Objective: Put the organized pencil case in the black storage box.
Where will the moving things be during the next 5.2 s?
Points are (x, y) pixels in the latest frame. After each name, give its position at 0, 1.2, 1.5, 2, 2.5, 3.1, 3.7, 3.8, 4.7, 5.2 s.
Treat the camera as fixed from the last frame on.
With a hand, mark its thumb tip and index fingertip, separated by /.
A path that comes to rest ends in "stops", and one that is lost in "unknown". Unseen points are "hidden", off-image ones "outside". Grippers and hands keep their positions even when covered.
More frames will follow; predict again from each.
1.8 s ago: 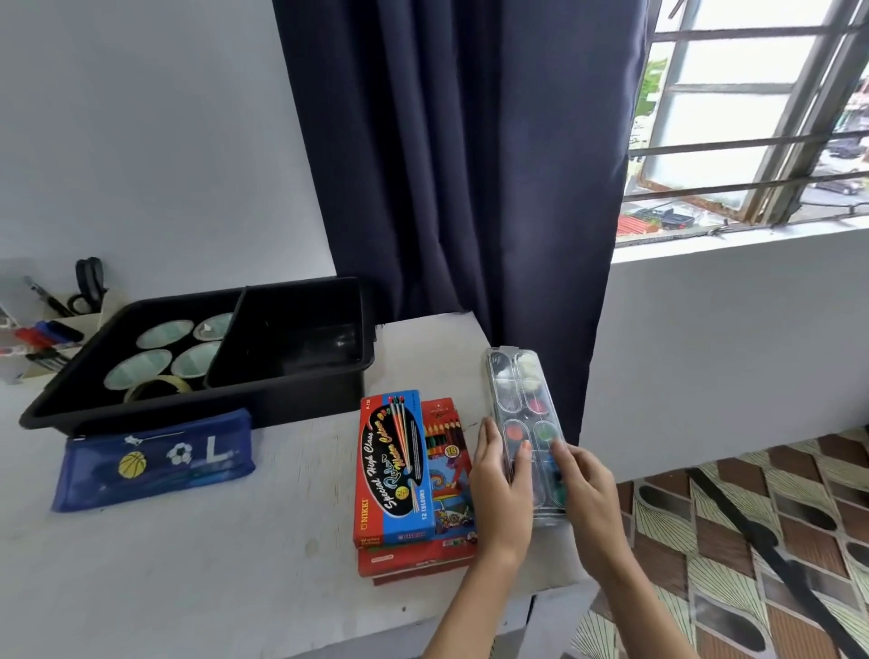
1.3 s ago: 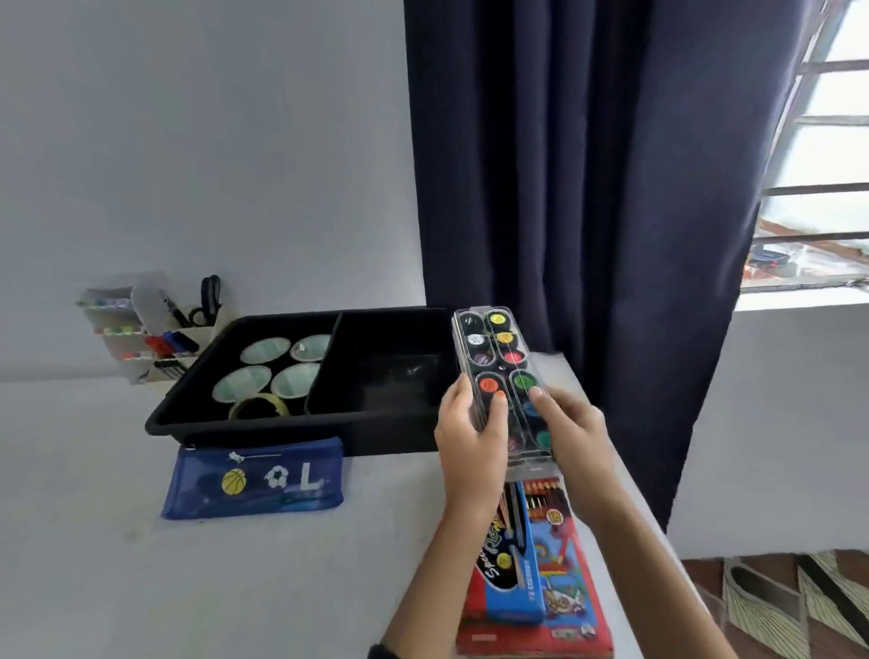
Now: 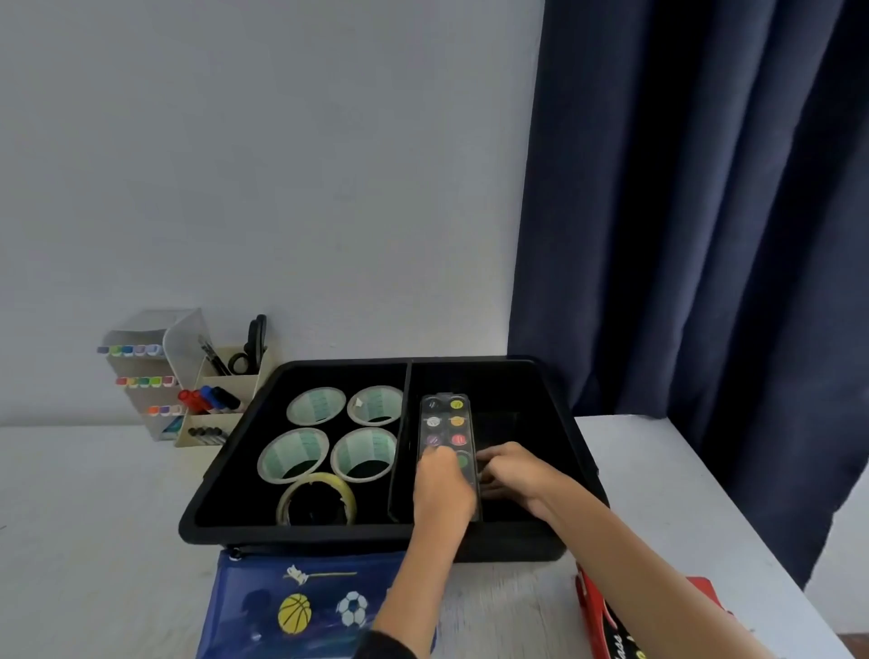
red and blue watercolor box: (611, 628) outside outside (637, 560) (528, 434) (501, 452) (505, 461) stops
blue pencil case with sports balls: (315, 607) (315, 607) (315, 607) (315, 607) (315, 607) (315, 607) (315, 607) (315, 607) (330, 645) (305, 637)
left hand: (460, 472)/(457, 461) (612, 644)/(574, 608) outside/(627, 656) (627, 578)/(588, 524) (496, 443)/(487, 425) (476, 474)/(476, 465) (481, 432)/(492, 428) (466, 448)/(479, 446) outside/(189, 645) (176, 555)/(148, 545)
right hand: (480, 477)/(461, 468) (723, 647)/(703, 613) outside (690, 587)/(687, 538) (549, 430)/(563, 404) (508, 465)/(523, 444) (516, 425)/(514, 410) (508, 416)/(494, 406) (397, 622)/(413, 592) outside/(329, 632)

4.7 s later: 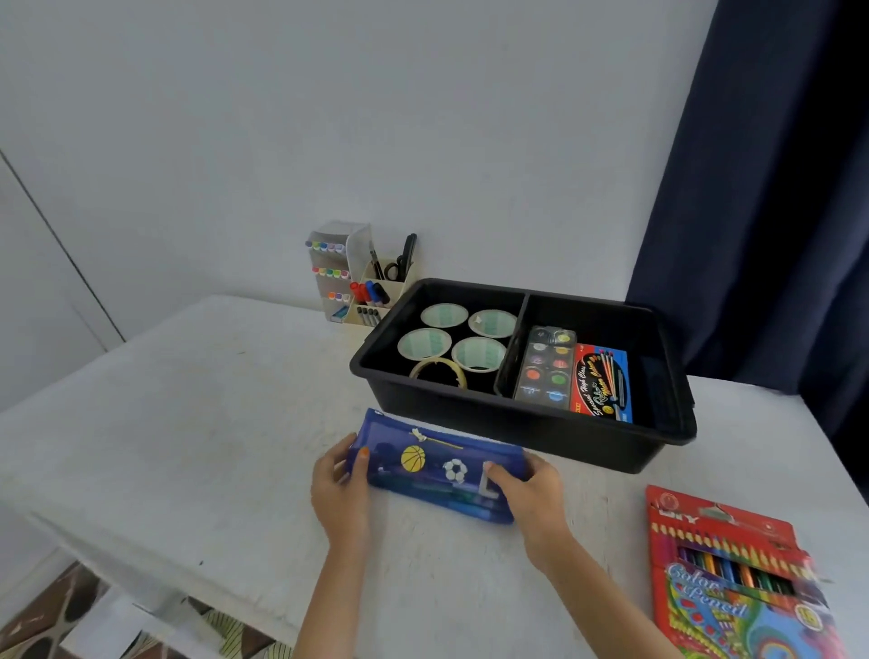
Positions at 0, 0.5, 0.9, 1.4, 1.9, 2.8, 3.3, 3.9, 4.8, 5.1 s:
blue pencil case with sports balls: (437, 466) (430, 431) (546, 345) (612, 372) (607, 363) (617, 365) stops
red color pencil box: (740, 591) (740, 591) (740, 591) (740, 591) (740, 591) (740, 591) (724, 626) (764, 580) (590, 365) (570, 371)
left hand: (361, 452)/(350, 436) (360, 361)/(347, 349) (541, 327)/(524, 317) (598, 356)/(595, 356) (597, 396)/(610, 378) (607, 396)/(621, 396) (676, 553)/(650, 526) (713, 547)/(683, 513) (551, 359)/(553, 350) (562, 379)/(563, 377)
right hand: (488, 464)/(502, 452) (452, 448)/(446, 435) (549, 367)/(546, 359) (611, 364)/(611, 364) (614, 382)/(646, 348) (675, 416)/(657, 391) (791, 596)/(820, 565) (861, 593)/outside (637, 362)/(644, 349) (592, 385)/(603, 375)

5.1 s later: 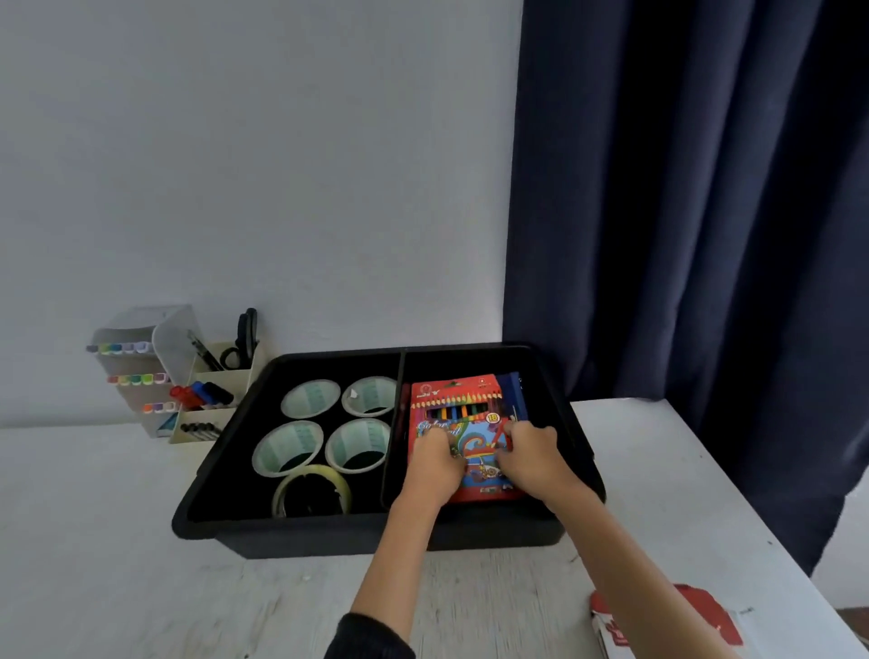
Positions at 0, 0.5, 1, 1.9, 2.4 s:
white and red oil pastels box: (672, 632) (672, 632) (672, 632) outside (619, 529)
left hand: (457, 450)/(458, 446) (461, 436)/(453, 419) (508, 505)/(505, 473) outside (598, 547)/(523, 479)
right hand: (490, 448)/(498, 431) (484, 433)/(507, 398) (521, 512)/(512, 494) outside (672, 548)/(701, 481)

